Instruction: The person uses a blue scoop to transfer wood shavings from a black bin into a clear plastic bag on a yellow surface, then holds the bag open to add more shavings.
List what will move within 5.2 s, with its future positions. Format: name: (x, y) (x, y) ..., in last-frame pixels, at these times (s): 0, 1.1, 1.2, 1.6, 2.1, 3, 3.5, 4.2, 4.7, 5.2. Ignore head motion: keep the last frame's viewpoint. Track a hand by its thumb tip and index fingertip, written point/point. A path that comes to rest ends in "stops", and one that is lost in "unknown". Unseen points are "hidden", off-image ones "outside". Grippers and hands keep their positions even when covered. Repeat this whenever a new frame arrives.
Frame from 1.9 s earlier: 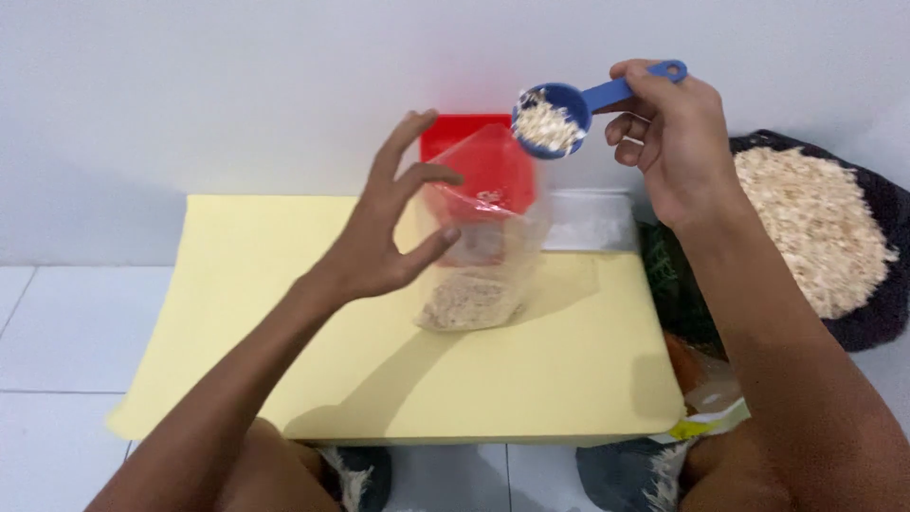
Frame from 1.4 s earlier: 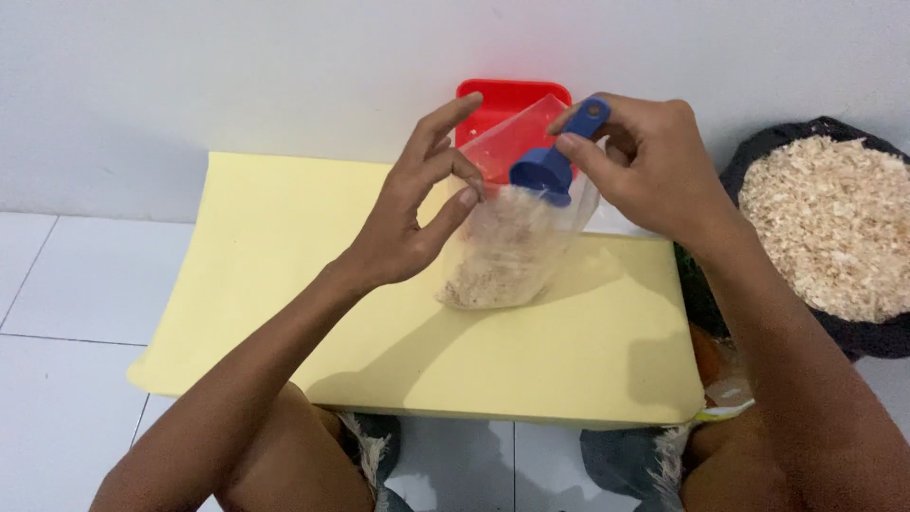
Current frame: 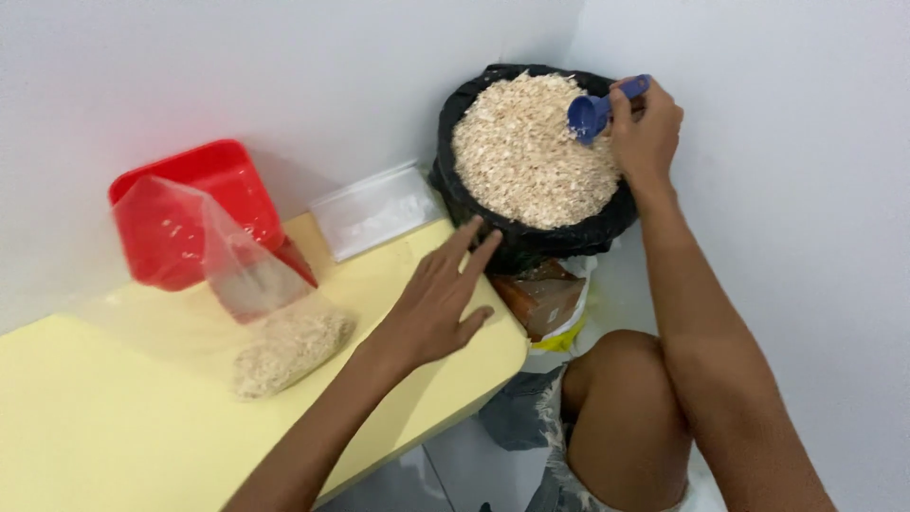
blue plastic scoop: (597, 111) (564, 131) (567, 136) (561, 128) (578, 124) (580, 105) (577, 110) (564, 101) (371, 113) (198, 267)
clear plastic bag with wood shavings: (235, 299) (235, 299) (235, 299) (235, 299) (235, 299) (235, 299) (235, 299) (235, 299) (235, 299) (247, 323)
left hand: (491, 308)/(497, 236) (496, 283)/(505, 211) (495, 286)/(505, 211) (496, 287)/(506, 208) (496, 285)/(508, 207) (490, 285)/(508, 207) (494, 276)/(508, 202) (508, 217)/(512, 191) (110, 390)/(39, 298) (109, 378)/(125, 342)
right hand: (619, 92)/(610, 91) (582, 106)/(576, 115) (587, 115)/(588, 115) (563, 113)/(561, 117) (613, 105)/(615, 111) (619, 105)/(609, 107) (614, 104)/(611, 110) (602, 97)/(603, 102) (437, 102)/(422, 98) (209, 235)/(205, 230)

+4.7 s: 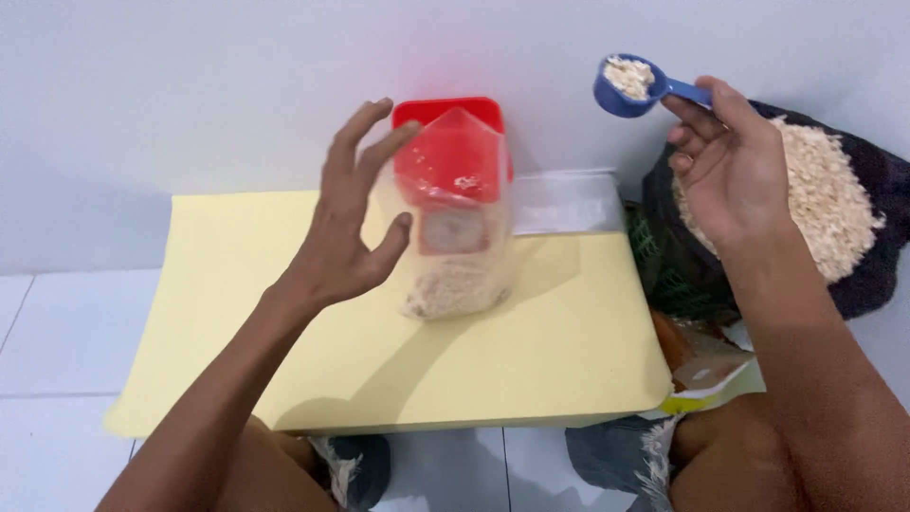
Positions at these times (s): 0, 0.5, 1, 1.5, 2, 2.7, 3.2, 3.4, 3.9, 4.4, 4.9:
blue plastic scoop: (644, 87) (470, 161) (481, 177) (482, 182) (491, 176) (499, 154) (499, 154) (487, 178) (493, 166) (479, 177) (485, 168)
left hand: (403, 217)/(414, 129) (399, 210)/(418, 190) (395, 208)/(403, 210) (396, 215)/(414, 196) (378, 197)/(378, 198) (371, 179)/(372, 185) (372, 185)/(379, 189) (377, 195)/(387, 200) (377, 205)/(383, 188) (381, 214)/(392, 175) (386, 206)/(385, 179)
right hand: (719, 92)/(700, 86) (493, 138)/(488, 134) (491, 163)/(486, 156) (495, 154)/(489, 154) (519, 142)/(510, 141) (537, 114)/(532, 114) (534, 121)/(529, 124) (503, 155)/(498, 156) (514, 149)/(509, 144) (500, 169)/(493, 165) (512, 154)/(504, 151)

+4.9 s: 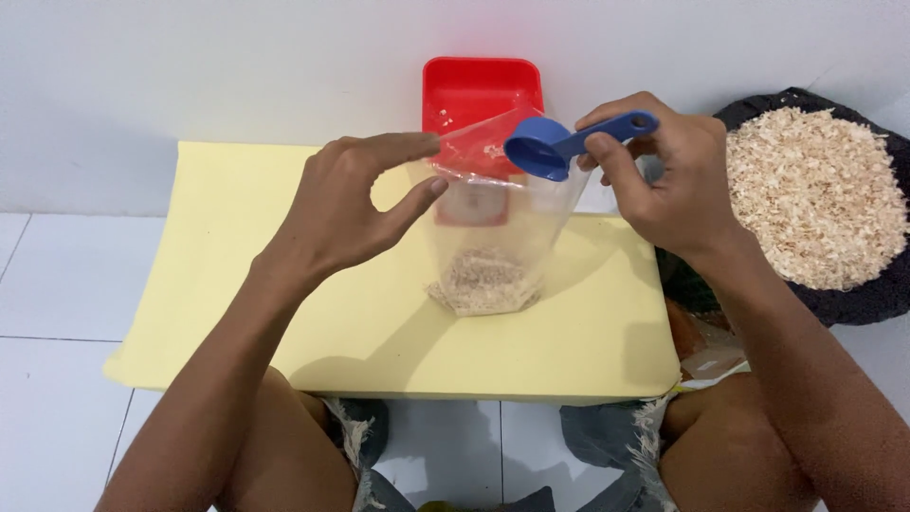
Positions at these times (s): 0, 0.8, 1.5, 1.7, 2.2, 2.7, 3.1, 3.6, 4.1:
blue plastic scoop: (559, 145) (761, 39) (842, 183) outside outside outside outside outside outside
left hand: (443, 180)/(440, 148) (450, 174)/(443, 109) (739, 309)/(792, 289) (705, 331)/(766, 269) (686, 339)/(757, 260) (668, 327)/(748, 259) (668, 330)/(750, 260) (667, 330)/(748, 261) (691, 314)/(765, 256)
right hand: (595, 132)/(583, 127) (874, 19)/(848, 36) (877, 151)/(864, 161) outside outside outside outside outside outside

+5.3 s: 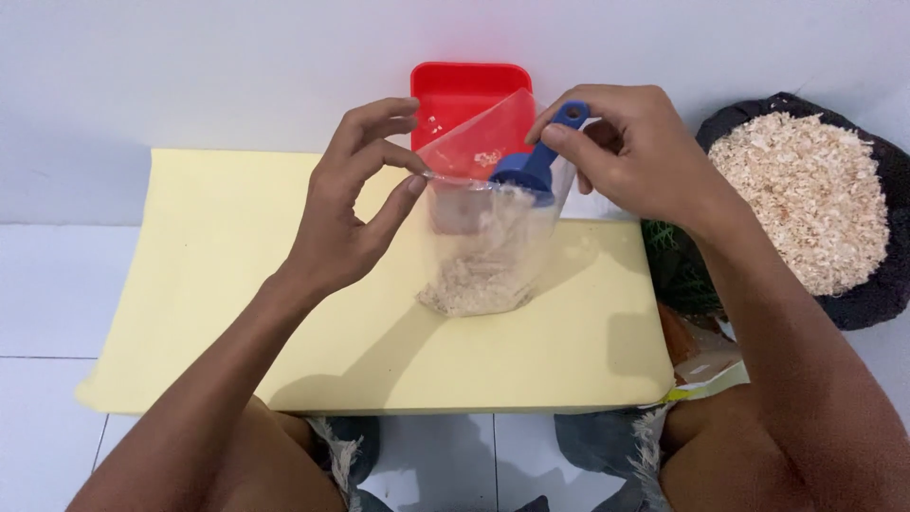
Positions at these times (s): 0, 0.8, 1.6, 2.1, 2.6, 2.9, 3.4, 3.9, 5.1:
blue plastic scoop: (533, 165) (543, 151) (839, 133) (892, 188) (865, 176) (850, 184) (823, 182) (844, 167) (845, 93)
left hand: (421, 175)/(426, 177) (413, 167)/(421, 169) (476, 220)/(499, 249) (706, 341)/(755, 289) (679, 338)/(749, 266) (679, 338)/(743, 264) (671, 331)/(738, 258) (672, 330)/(737, 256) (754, 285)/(842, 185)
right hand: (548, 134)/(537, 140) (571, 110)/(558, 125) outside/(903, 108) outside (886, 163)/(882, 197) (900, 161)/(875, 173) (866, 173)/(848, 177) outside/(895, 172) outside/(906, 108)

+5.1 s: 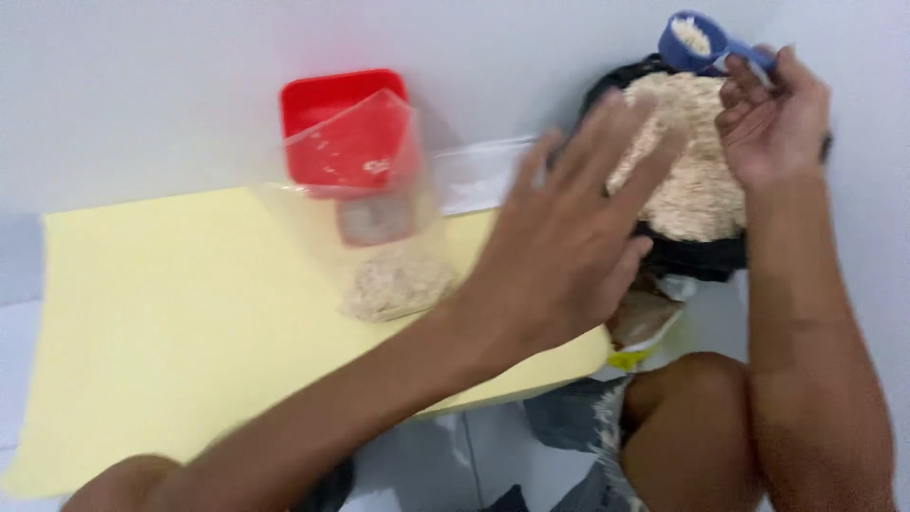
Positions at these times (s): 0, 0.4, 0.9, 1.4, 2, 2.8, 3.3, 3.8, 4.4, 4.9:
blue plastic scoop: (708, 47) (505, 64) (414, 138) (405, 175) (425, 179) (414, 192) (417, 176) (420, 174) (415, 168) (684, 24)
clear plastic bag with wood shavings: (370, 213) (370, 213) (392, 246) (391, 236) (390, 231) (387, 236) (387, 239) (379, 227) (385, 229) (382, 216)
left hand: (638, 241)/(679, 134) (351, 234)/(329, 176) (308, 230)/(313, 211) (317, 213)/(342, 201) (337, 222)/(312, 166) (322, 224)/(312, 166) (327, 247)/(324, 213) (306, 211)/(305, 216) (302, 208)/(303, 207) (348, 218)/(347, 213)
right hand: (781, 48)/(761, 52) (592, 52)/(561, 56) (459, 97)/(447, 97) (438, 144)/(425, 144) (442, 155)/(435, 156) (437, 160)/(433, 165) (448, 146)/(438, 150) (446, 146)/(440, 147) (446, 151)/(436, 150) (807, 8)/outside

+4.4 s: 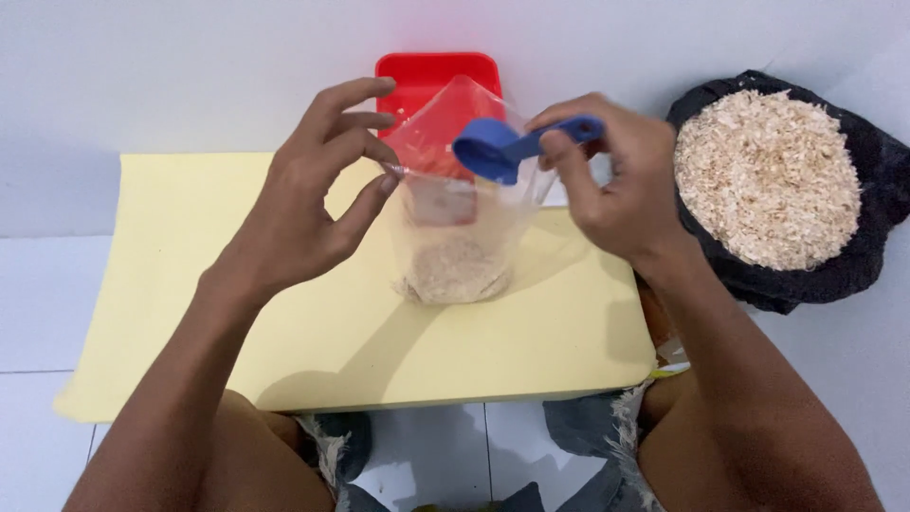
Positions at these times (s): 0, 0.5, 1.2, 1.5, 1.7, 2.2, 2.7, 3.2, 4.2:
blue plastic scoop: (509, 146) (825, 25) (827, 176) (786, 191) (797, 176) (793, 186) (814, 161) (805, 156) (812, 118)
left hand: (393, 173)/(393, 172) (443, 188)/(449, 183) (657, 295)/(697, 248) (655, 300)/(714, 225) (649, 299)/(712, 224) (651, 298)/(710, 223) (652, 296)/(712, 221) (648, 293)/(711, 220) (655, 286)/(713, 214)
right hand: (547, 132)/(533, 130) outside (906, 104)/(900, 140) (847, 143)/(840, 172) (874, 127)/(864, 159) (878, 149)/(857, 157) outside/(864, 159) (899, 158)/(859, 154) (887, 132)/(867, 129)

